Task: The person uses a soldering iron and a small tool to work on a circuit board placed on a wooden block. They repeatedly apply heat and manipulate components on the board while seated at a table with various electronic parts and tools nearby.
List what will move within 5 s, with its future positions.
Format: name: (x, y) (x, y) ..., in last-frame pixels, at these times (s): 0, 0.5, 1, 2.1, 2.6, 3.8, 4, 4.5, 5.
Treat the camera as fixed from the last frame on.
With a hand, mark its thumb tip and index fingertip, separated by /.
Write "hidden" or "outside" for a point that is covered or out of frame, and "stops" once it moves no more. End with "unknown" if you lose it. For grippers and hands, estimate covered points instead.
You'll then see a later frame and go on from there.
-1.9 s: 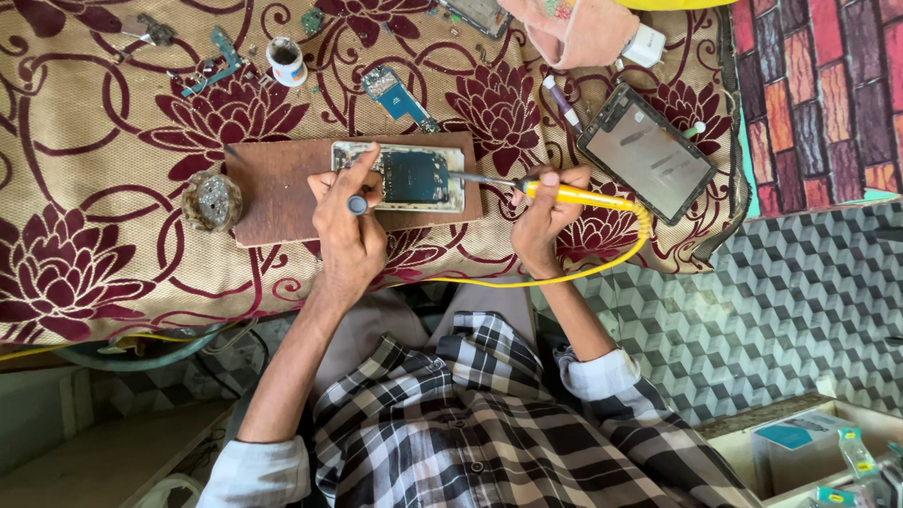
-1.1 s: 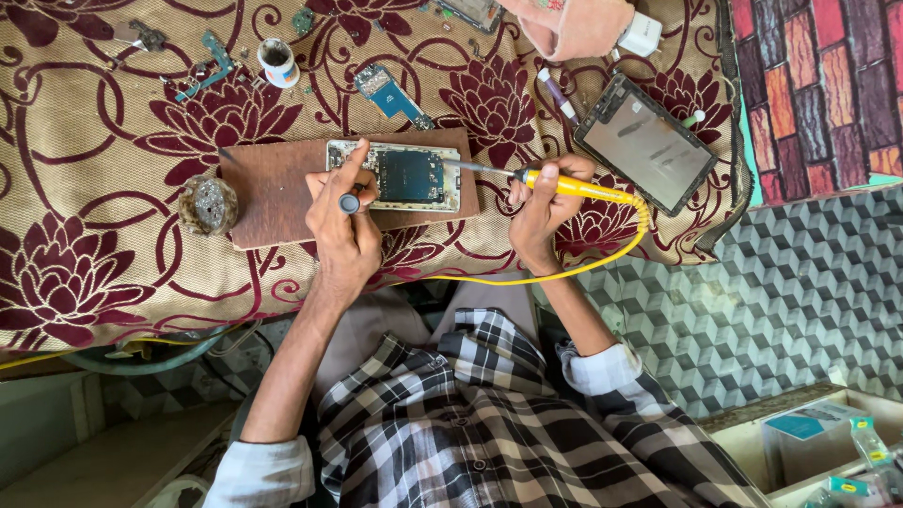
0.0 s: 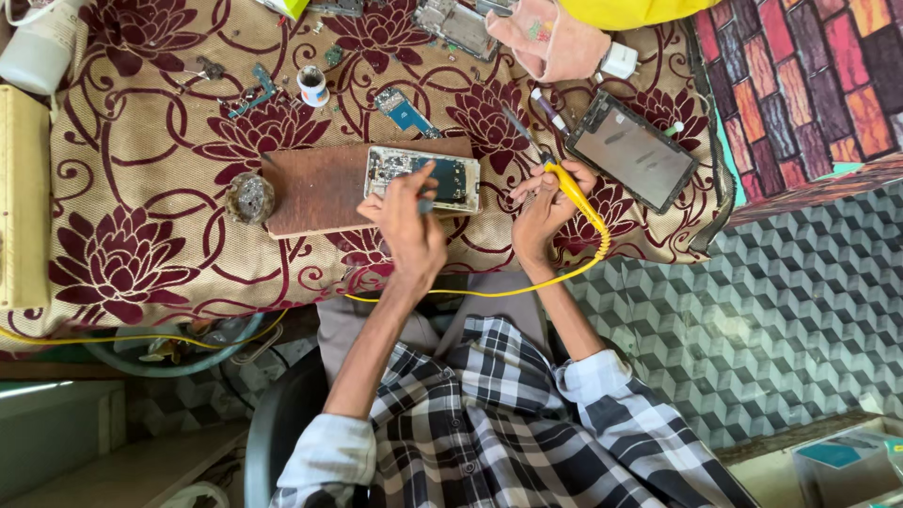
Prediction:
yellow soldering iron: (567, 183) (563, 186) (556, 187) (550, 189) (558, 184) (552, 195) (555, 192) (481, 221) (396, 206)
small orange and black screwdriver: (423, 205) (220, 227) (254, 206) (399, 227) (360, 233) (345, 167) (236, 222) (233, 207) (260, 213)
round metal solder tin: (250, 198) (262, 200) (287, 197) (319, 167) stops
white phone frame: (422, 179) (428, 181) (428, 181) (424, 180) (392, 171) (404, 164) stops
blue phone circuit board: (435, 178) (436, 180) (436, 180) (431, 177) (401, 166) (411, 159) stops
left hand: (420, 192)/(429, 163) (257, 194)/(201, 221) (316, 214)/(248, 208) (376, 216)/(371, 222) (336, 216)/(348, 189) (353, 167)/(317, 121) (252, 204)/(193, 191) (237, 201)/(200, 186) (270, 200)/(235, 185)
right hand: (554, 173)/(562, 165) (547, 172)/(556, 167) (539, 176)/(547, 170) (530, 179)/(541, 170) (541, 172)/(549, 166) (535, 186)/(546, 179) (536, 183)/(548, 176) (455, 214)/(460, 200) (369, 197)/(374, 181)

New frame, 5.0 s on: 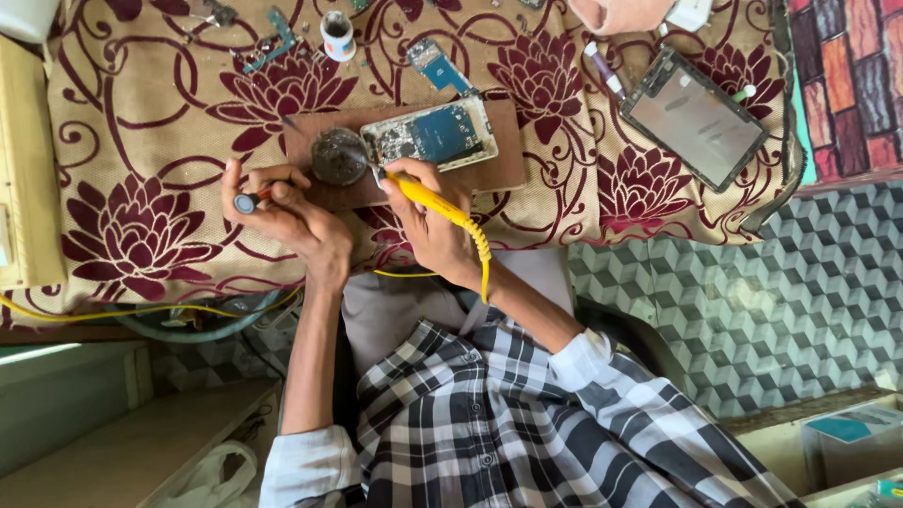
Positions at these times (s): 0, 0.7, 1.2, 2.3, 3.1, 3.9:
yellow soldering iron: (418, 193) (420, 192) (422, 189) (415, 188) (415, 168) (504, 136)
small orange and black screwdriver: (261, 196) (273, 193) (274, 192) (281, 190) (284, 189) (254, 194)
left hand: (272, 181)/(231, 162) (284, 184)/(238, 165) (285, 179)/(241, 159) (298, 189)/(249, 156) (300, 193)/(255, 157) (272, 184)/(219, 158)
right hand: (387, 182)/(392, 163) (384, 185)/(386, 167) (385, 177)/(385, 164) (379, 179)/(378, 164) (377, 165)/(376, 154) (484, 124)/(472, 145)

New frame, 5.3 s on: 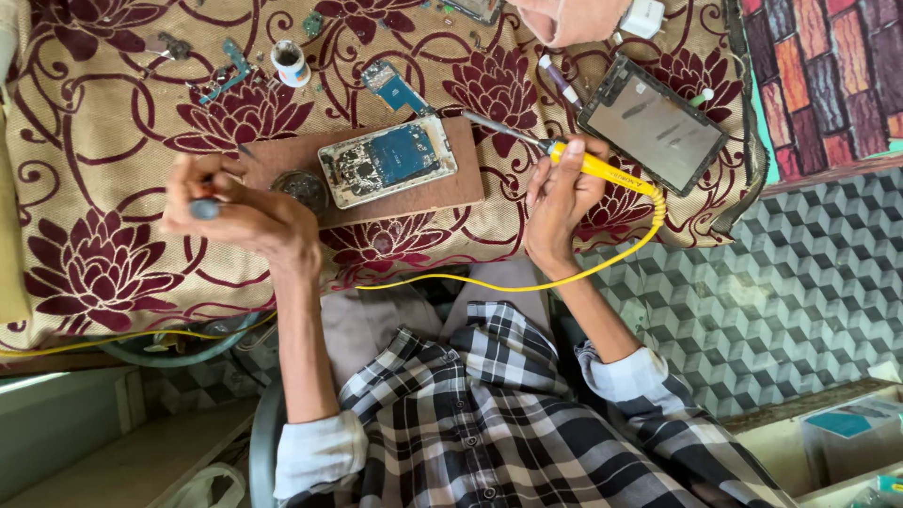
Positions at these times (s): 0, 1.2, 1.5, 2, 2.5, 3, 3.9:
yellow soldering iron: (584, 162) (551, 158) (556, 161) (555, 163) (558, 165) (536, 160) (545, 164)
small orange and black screwdriver: (207, 195) (341, 121) (355, 115) (344, 116) (347, 116) (305, 159) (314, 194)
left hand: (210, 183)/(188, 163) (348, 135)/(347, 91) (360, 129)/(361, 87) (355, 108)/(357, 85) (358, 108)/(361, 93) (318, 150)/(333, 150) (326, 185)/(336, 162)
right hand: (577, 147)/(561, 150) (539, 144)/(527, 148) (547, 147)/(533, 149) (547, 148)/(530, 153) (554, 149)/(537, 156) (522, 156)/(518, 146) (539, 147)/(523, 159)

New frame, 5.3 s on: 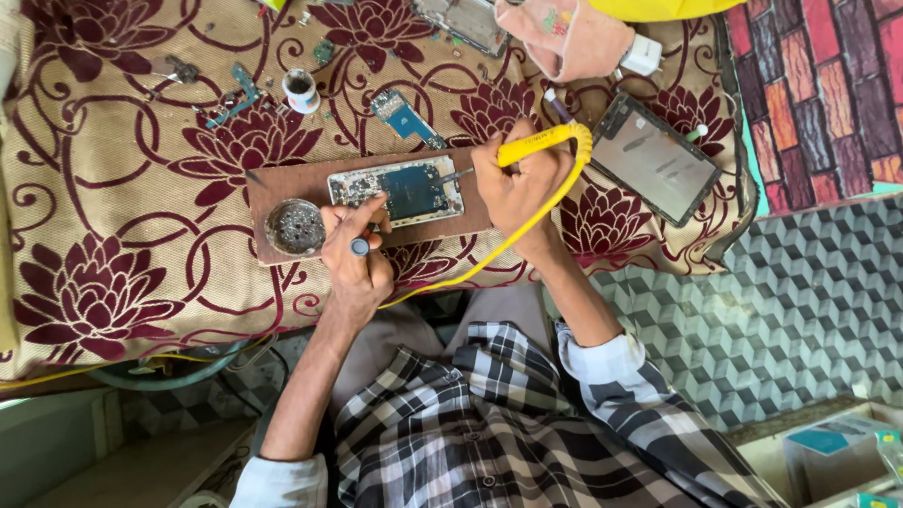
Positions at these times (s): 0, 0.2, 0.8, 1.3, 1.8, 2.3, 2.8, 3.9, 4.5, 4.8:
yellow soldering iron: (525, 147) (543, 134) (529, 130) (527, 127) (539, 156) (563, 188) (554, 214) (554, 213) (552, 226) (555, 233)
small orange and black screwdriver: (364, 238) (364, 240) (372, 242) (370, 239) (375, 243) (369, 242) (360, 241) (366, 239) (379, 254) (379, 261)
white phone frame: (397, 195) (397, 195) (392, 196) (391, 198) (394, 199) (394, 195) (396, 195) (397, 193) (409, 197) (411, 207)
left hand: (365, 239)/(378, 195) (369, 240)/(380, 195) (369, 237)/(382, 195) (371, 240)/(383, 193) (374, 240)/(386, 194) (369, 241)/(382, 193) (367, 231)/(374, 192) (369, 233)/(382, 196) (379, 240)/(394, 205) (379, 244)/(396, 213)
right hand: (494, 135)/(512, 167) (510, 126)/(526, 153) (509, 115)/(509, 139) (512, 116)/(517, 148) (527, 144)/(525, 160) (559, 173)/(552, 179) (547, 198)/(544, 205) (547, 198)/(545, 204) (547, 214)/(544, 216) (546, 219)/(546, 216)

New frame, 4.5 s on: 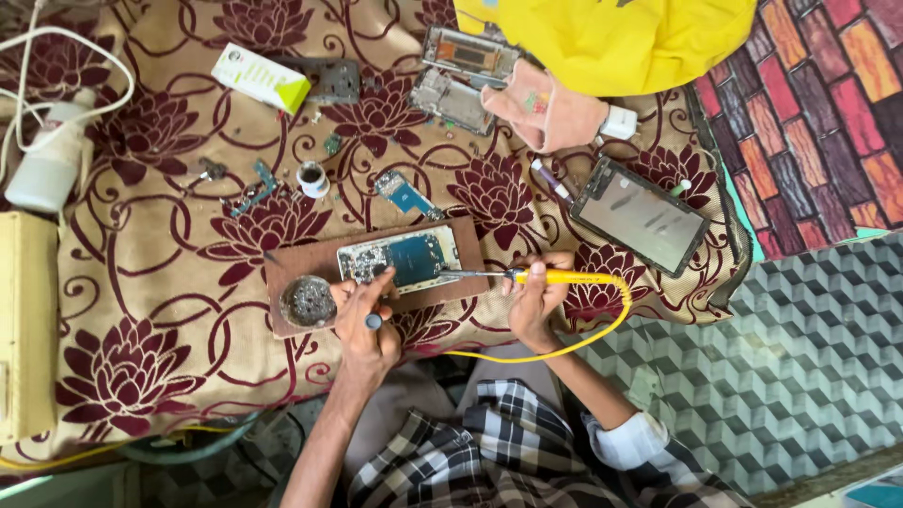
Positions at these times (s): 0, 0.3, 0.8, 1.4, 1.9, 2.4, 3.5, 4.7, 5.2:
yellow soldering iron: (543, 277) (547, 283) (547, 277) (544, 276) (542, 281) (541, 281) (527, 304) (382, 338) (401, 302)
small orange and black screwdriver: (375, 316) (376, 322) (371, 324) (372, 316) (373, 316) (378, 314) (319, 333) (213, 315) (226, 312)
left hand: (376, 302)/(387, 270) (376, 305)/(390, 276) (373, 305)/(386, 278) (370, 302)/(386, 272) (375, 304)/(388, 273) (377, 310)/(390, 276) (332, 314)/(342, 298) (220, 312)/(233, 293) (234, 314)/(241, 292)
right hand: (536, 267)/(535, 268) (537, 270)/(537, 267) (542, 262)/(542, 255) (533, 266)/(536, 259) (531, 266)/(537, 260) (530, 267)/(533, 262) (504, 298)/(516, 287) (346, 329)/(362, 314) (364, 297)/(378, 291)

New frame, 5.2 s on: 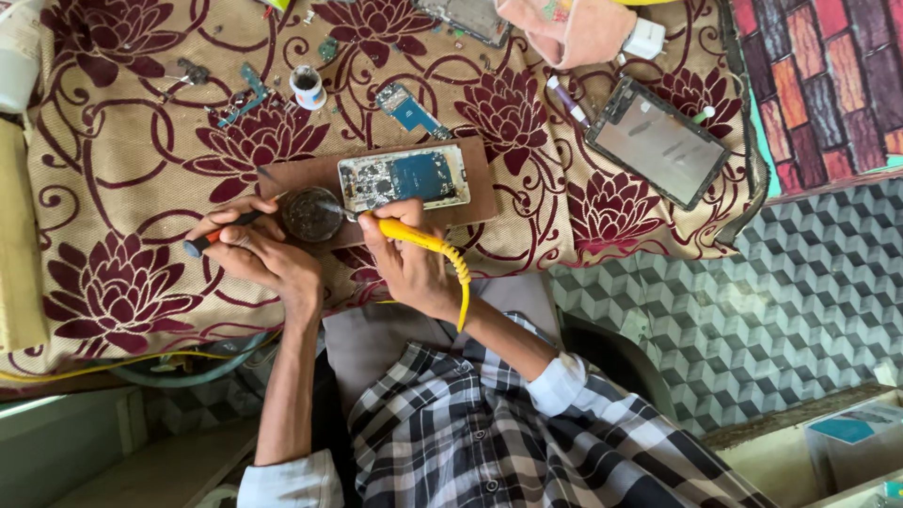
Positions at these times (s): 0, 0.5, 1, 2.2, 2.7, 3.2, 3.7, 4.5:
yellow soldering iron: (405, 233) (404, 221) (399, 229) (551, 163) (537, 182) (594, 172) (595, 168) (587, 170)
small orange and black screwdriver: (214, 236) (209, 243) (208, 241) (330, 225) (317, 172) hidden hidden (315, 191)
white phone frame: (404, 181) (404, 181) (404, 181) (391, 187) (400, 189) (396, 187) (394, 206) (402, 204)
blue phone circuit board: (413, 176) (413, 176) (413, 176) (402, 184) (411, 186) (434, 185) (407, 201) (376, 167)
left hand: (223, 237)/(230, 216) (217, 243)/(226, 222) (218, 236)/(233, 222) (340, 214)/(327, 190) (321, 167)/(340, 159) (428, 189)/(451, 161) (395, 182)/(405, 180) (348, 173)/(349, 186)
right hand: (365, 226)/(380, 219) (361, 224)/(377, 220) (363, 221)/(378, 216) (536, 163)/(526, 151) (524, 180)/(518, 165) (583, 163)/(580, 147) (579, 163)/(578, 148) (575, 163)/(574, 146)

